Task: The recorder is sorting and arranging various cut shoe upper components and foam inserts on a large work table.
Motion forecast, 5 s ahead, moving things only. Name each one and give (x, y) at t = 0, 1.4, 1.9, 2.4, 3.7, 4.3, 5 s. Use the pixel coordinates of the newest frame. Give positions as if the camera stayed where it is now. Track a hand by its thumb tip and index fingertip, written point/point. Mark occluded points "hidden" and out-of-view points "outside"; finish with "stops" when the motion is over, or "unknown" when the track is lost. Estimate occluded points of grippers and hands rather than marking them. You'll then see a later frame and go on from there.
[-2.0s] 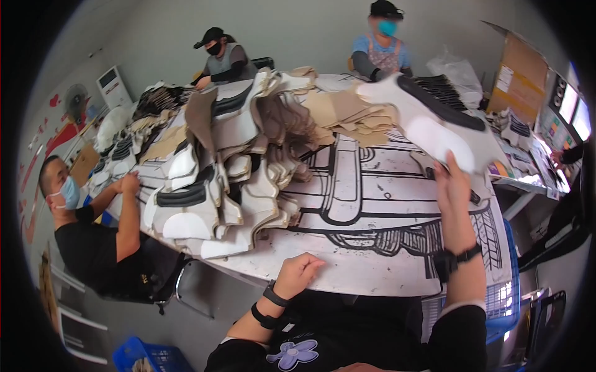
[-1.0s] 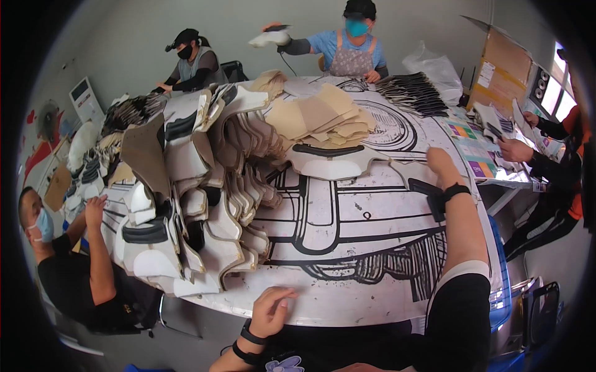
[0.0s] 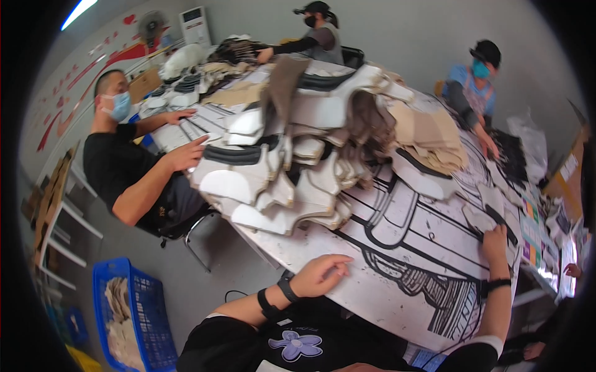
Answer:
beige shoe upper with black collar: (482, 219) (181, 90) (211, 125) (177, 127) stops
large stack of shoe uppers: (293, 149) (293, 149) (293, 149) (293, 149) (318, 153) stops
left hand: (340, 275)/(349, 259) (168, 112)/(167, 115) (192, 140)/(194, 128) (260, 103)/(261, 105) (307, 126)/(295, 101) (293, 130)/(278, 105) (201, 169)/(201, 163)
right hand: (486, 238)/(488, 237) (427, 269)/(437, 269) (436, 257)/(425, 249) (359, 169)/(387, 127) (417, 153)/(419, 146) (466, 166)/(460, 153) (505, 186)/(503, 180)

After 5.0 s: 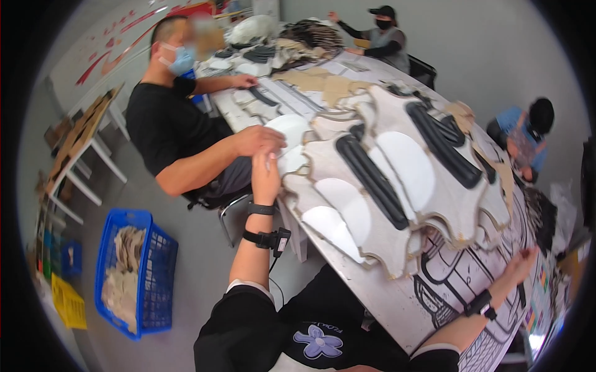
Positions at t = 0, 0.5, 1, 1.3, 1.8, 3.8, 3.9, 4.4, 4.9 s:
large stack of shoe uppers: (396, 177) (396, 177) (396, 177) (396, 177) (396, 177) (389, 189) (389, 188) (385, 186) (380, 178)
left hand: (273, 155)/(273, 148) (314, 166)/(307, 147) (323, 162)/(310, 148) (296, 148)/(289, 141) (307, 191)/(297, 177) (302, 179)/(314, 159) (300, 180)/(310, 157) (296, 164)/(303, 152) (294, 159)/(304, 149)
right hand: (534, 252)/(534, 245) (545, 281)/(533, 279) (541, 295)/(530, 297) (536, 299)/(525, 302) (530, 307)/(518, 311) (372, 286)/(373, 276) (374, 288)/(379, 280) (394, 271)/(395, 254) (383, 270)/(392, 248)

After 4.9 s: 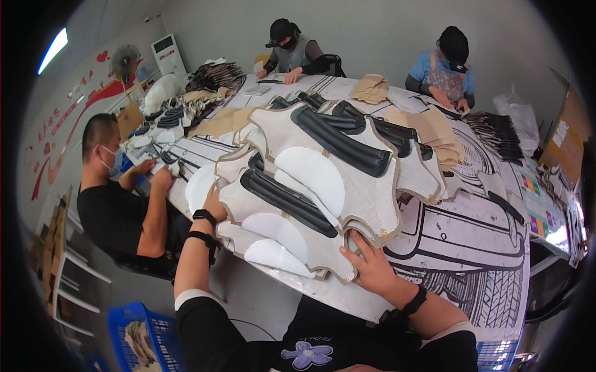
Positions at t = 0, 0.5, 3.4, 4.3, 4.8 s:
shoe upper with black collar and white insert: (453, 184) (453, 184) (453, 184) (443, 179) (530, 171)
left hand: (227, 204)/(232, 191) (230, 204)/(232, 193) (349, 305)/(354, 296) (373, 297)/(381, 277) (386, 304)/(396, 285)
right hand: (346, 271)/(340, 250) (343, 274)/(337, 251) (495, 242)/(492, 230) (451, 175)/(446, 173) (571, 189)/(564, 172)

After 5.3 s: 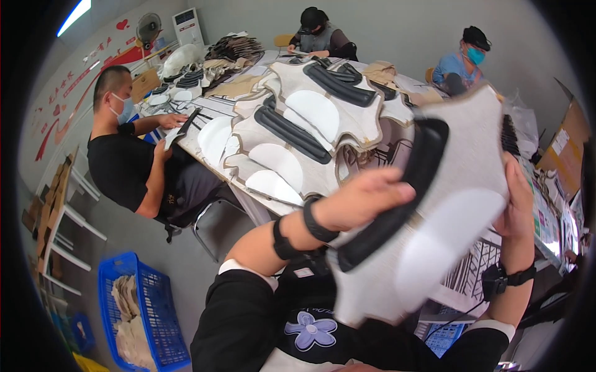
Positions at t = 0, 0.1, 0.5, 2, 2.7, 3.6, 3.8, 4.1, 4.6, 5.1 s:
shoe upper with black collar and white insert: (430, 212) (338, 151) (173, 92) hidden hidden hidden hidden hidden hidden hidden
beige shoe upper with black collar: (421, 240) (421, 240) (421, 240) (421, 240) (408, 233) (402, 242) stops
beige shoe upper with black collar: (497, 200) (497, 200) (497, 200) (493, 196) (490, 263) stops
white half-moon foam insert: hidden hidden hidden hidden hidden (209, 142) (206, 141) (208, 142) (187, 147) (412, 239)
left hand: (411, 189)/(413, 193) (297, 127)/(301, 127) (167, 107)/(172, 105) (364, 249)/(371, 232) (339, 227)/(348, 221) (211, 158)/(202, 155) (212, 157)/(208, 155) (215, 158)/(198, 154) (180, 161)/(174, 161) (370, 233)/(374, 225)
right hand: (513, 160)/(486, 149) (522, 173)/(490, 154) (520, 296)/(519, 276) (501, 217)/(501, 218) (476, 295)/(482, 286) (460, 291)/(468, 276) (460, 290)/(469, 275) (459, 288)/(467, 275) (459, 289)/(466, 277) (440, 257)/(446, 238)

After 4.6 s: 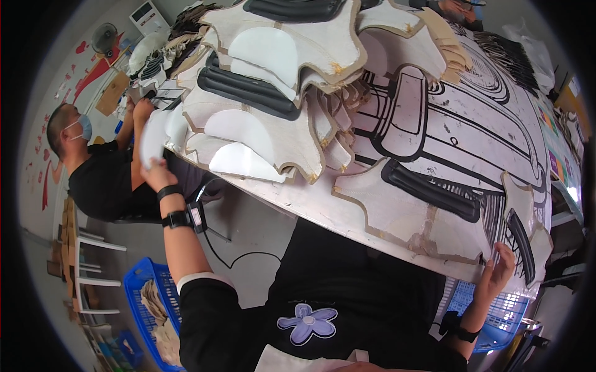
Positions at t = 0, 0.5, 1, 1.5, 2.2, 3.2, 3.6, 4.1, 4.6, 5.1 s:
white half-moon foam insert: (155, 138) (440, 230) (472, 153) (451, 202) (433, 220) (425, 227) (430, 228) (428, 227) stops
left hand: (151, 156)/(147, 158) (373, 220)/(380, 204) (361, 198)/(354, 169) (356, 209)/(353, 189) (364, 212)/(366, 197) (366, 226)/(368, 223) (388, 227)/(370, 232) (383, 220)/(367, 228) (383, 225)/(369, 227) (380, 225)/(371, 223)
right hand: (491, 263)/(501, 249) (479, 252)/(487, 218) (490, 228)/(485, 212) (486, 241)/(479, 235) (466, 243)/(462, 246) (453, 254)/(456, 259) (451, 251)/(459, 260) (444, 253)/(454, 262) (444, 253)/(453, 259) (448, 252)/(458, 255)

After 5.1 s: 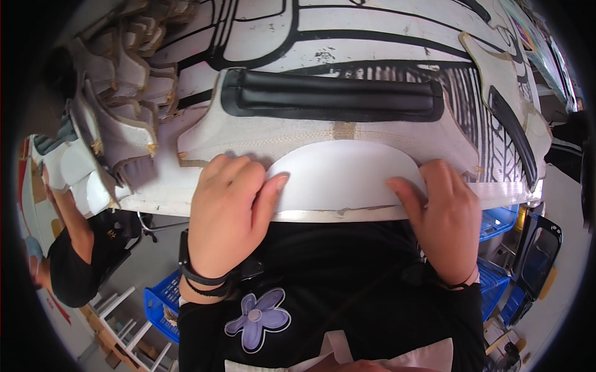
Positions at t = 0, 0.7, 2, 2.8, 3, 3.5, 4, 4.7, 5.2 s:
white half-moon foam insert: (345, 176) (365, 168) (368, 172) (316, 163) (312, 160) stops
left hand: (276, 181)/(258, 187) (277, 192)/(257, 186) (255, 210)/(258, 197) (378, 205)/(404, 167) (382, 196)/(417, 170) (406, 195)/(406, 171) (408, 195)/(404, 169) (408, 191)/(401, 168) (406, 186)/(404, 163)
right hand: (407, 182)/(426, 185) (301, 205)/(273, 171) (291, 186)/(281, 171) (445, 208)/(439, 194) (440, 199)/(430, 185) (432, 194)/(430, 187) (433, 198)/(429, 190) (432, 205)/(428, 191) (432, 204)/(428, 193)

